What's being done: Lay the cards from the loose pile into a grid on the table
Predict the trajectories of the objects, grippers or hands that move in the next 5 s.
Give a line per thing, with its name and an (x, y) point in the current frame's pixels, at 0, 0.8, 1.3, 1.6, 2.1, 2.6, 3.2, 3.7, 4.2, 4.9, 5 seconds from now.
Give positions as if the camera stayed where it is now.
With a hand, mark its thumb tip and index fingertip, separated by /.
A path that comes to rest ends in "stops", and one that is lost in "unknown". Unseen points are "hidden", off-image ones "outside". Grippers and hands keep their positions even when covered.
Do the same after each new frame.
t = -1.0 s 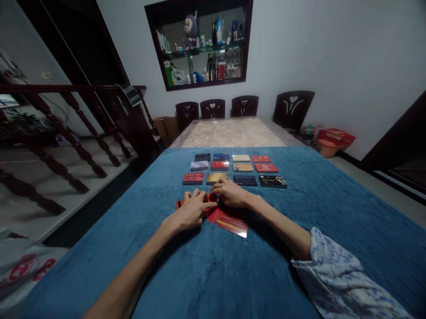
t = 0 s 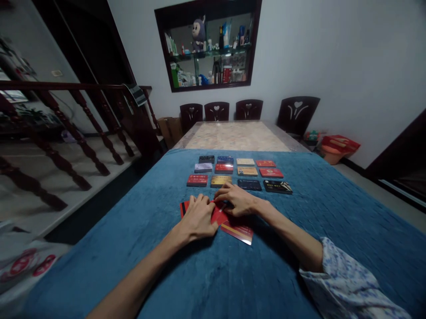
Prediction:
red card with round emblem: (218, 214) (213, 202) (213, 199) (211, 199) (211, 197) (211, 196) (217, 190) (248, 179) (272, 167) stops
left hand: (215, 221)/(214, 213) (204, 205)/(209, 206) (198, 201)/(208, 195) (199, 203)/(208, 195) (200, 202)/(207, 195) (201, 200)/(207, 194) (208, 199)/(212, 184) (237, 189)/(239, 174) (261, 174)/(262, 165) (263, 174)/(264, 172) (263, 174)/(263, 173)
right hand: (226, 210)/(215, 207) (218, 196)/(215, 198) (223, 196)/(214, 192) (223, 200)/(213, 191) (222, 200)/(213, 189) (223, 204)/(214, 188) (227, 192)/(219, 181) (255, 186)/(248, 172) (278, 175)/(270, 163) (278, 175)/(273, 170) (279, 175)/(273, 171)

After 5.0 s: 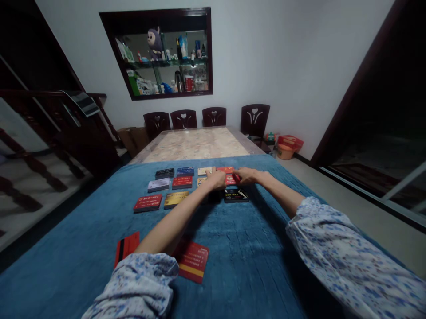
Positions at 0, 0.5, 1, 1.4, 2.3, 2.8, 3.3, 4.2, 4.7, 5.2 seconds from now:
red card with gold stripe: (191, 261) (191, 261) (191, 261) (191, 261) (192, 262) (197, 255) (195, 244) (195, 236) (185, 229) (174, 218)
left hand: (223, 186)/(224, 184) (222, 186)/(224, 183) (217, 186)/(222, 179) (200, 203)/(208, 199) (174, 278)/(187, 262) (188, 266)/(194, 263) (177, 248)/(190, 239) (174, 248)/(190, 224) (167, 241)/(182, 218) (160, 234)/(168, 205)
right hand: (238, 184)/(234, 180) (239, 184)/(234, 182) (240, 184)/(233, 175) (229, 192)/(224, 192) (198, 260)/(197, 258) (204, 274)/(205, 260) (213, 244)/(210, 251) (210, 238)/(199, 229) (206, 235)/(189, 218) (191, 220)/(181, 206)

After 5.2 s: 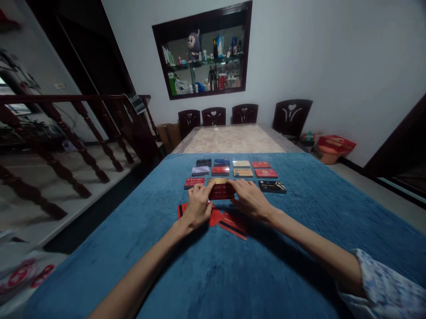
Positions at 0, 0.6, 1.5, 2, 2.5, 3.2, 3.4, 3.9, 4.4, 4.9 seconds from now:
red card with gold stripe: (222, 191) (200, 181) (195, 181) stops
red card with round emblem: (216, 217) (216, 217) (216, 217) (216, 217) (216, 217) (216, 217) (216, 217) (210, 217) (207, 213) (211, 203)
left hand: (209, 202)/(216, 182) (189, 189)/(197, 174) (186, 188)/(193, 184) (186, 188)/(194, 185) (186, 189)/(194, 182) (189, 192)/(195, 186) (196, 199)/(200, 196) (200, 214)/(214, 210) (200, 215)/(210, 210) (200, 201)/(208, 202)
right hand: (234, 196)/(225, 184) (210, 186)/(207, 175) (202, 187)/(202, 182) (202, 189)/(203, 184) (202, 188)/(201, 184) (204, 185)/(199, 180) (210, 191)/(206, 191) (217, 208)/(215, 209) (214, 220)/(217, 213) (221, 206)/(217, 207)

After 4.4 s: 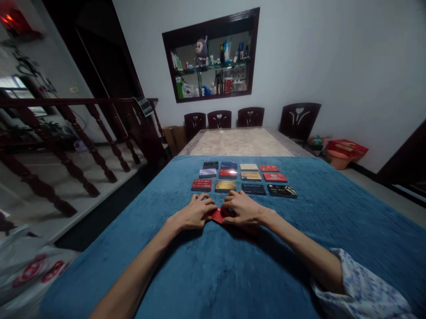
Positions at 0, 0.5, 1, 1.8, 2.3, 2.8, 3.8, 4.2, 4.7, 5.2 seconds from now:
red card with round emblem: (217, 215) (221, 205) (221, 203) (224, 199) (219, 203) (220, 201) (227, 189) (253, 179) (275, 170) (277, 172)
left hand: (209, 217)/(219, 212) (209, 203)/(216, 204) (208, 201)/(214, 202) (209, 199)/(215, 194) (208, 205)/(218, 197) (211, 206)/(216, 198) (217, 197)/(220, 184) (242, 187)/(245, 175) (266, 178)/(267, 170) (269, 179)/(269, 175)
right hand: (223, 222)/(226, 215) (230, 208)/(226, 210) (230, 208)/(228, 209) (223, 195)/(221, 195) (227, 199)/(221, 196) (230, 205)/(222, 193) (236, 196)/(230, 182) (260, 186)/(255, 172) (282, 178)/(277, 170) (285, 179)/(279, 173)

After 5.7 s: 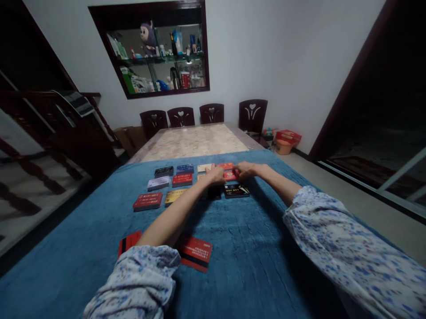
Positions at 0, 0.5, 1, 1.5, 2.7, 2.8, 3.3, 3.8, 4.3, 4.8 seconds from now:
red card with black stripe and white text: (195, 253) (195, 253) (195, 253) (197, 253) (195, 240) (194, 239) (194, 236) (191, 235) (186, 230) (170, 221)
left hand: (223, 183)/(223, 180) (224, 183)/(225, 177) (202, 199)/(210, 196) (183, 266)/(193, 254) (180, 241)/(183, 247) (180, 240)/(186, 240) (178, 244)/(191, 226) (172, 245)/(185, 228) (171, 240)/(180, 223) (156, 236)/(167, 211)
right hand: (240, 180)/(234, 176) (240, 180)/(233, 176) (236, 179)/(229, 175) (211, 221)/(209, 223) (208, 242)/(200, 244) (208, 241)/(204, 245) (207, 240)/(190, 229) (204, 241)/(190, 225) (200, 237)/(190, 220) (183, 229)/(178, 211)

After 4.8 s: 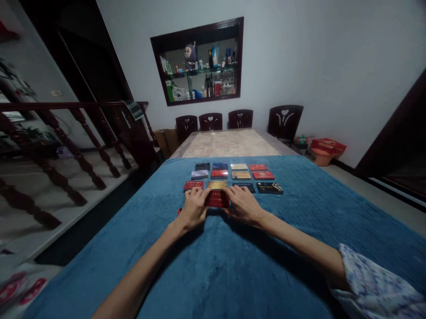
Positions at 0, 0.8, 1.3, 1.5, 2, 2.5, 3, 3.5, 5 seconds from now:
red card with black stripe and white text: (216, 198) (194, 184) (193, 186) (193, 185) (193, 185) (193, 186) stops
orange-red card with black stripe: (180, 212) (180, 212) (180, 212) (180, 212) (180, 212) (180, 212) (180, 212) (186, 221) (189, 213)
left hand: (205, 207)/(213, 190) (184, 191)/(191, 182) (187, 192)/(191, 188) (186, 192)/(191, 187) (186, 193)/(191, 189) (186, 195)/(192, 183) (179, 202)/(186, 199) (177, 222)/(194, 212) (183, 207)/(186, 210)
right hand: (225, 206)/(221, 193) (199, 191)/(202, 183) (200, 192)/(202, 186) (201, 192)/(202, 186) (202, 193)/(200, 186) (203, 194)/(201, 185) (199, 194)/(199, 193) (194, 221)/(193, 216) (200, 209)/(195, 210)

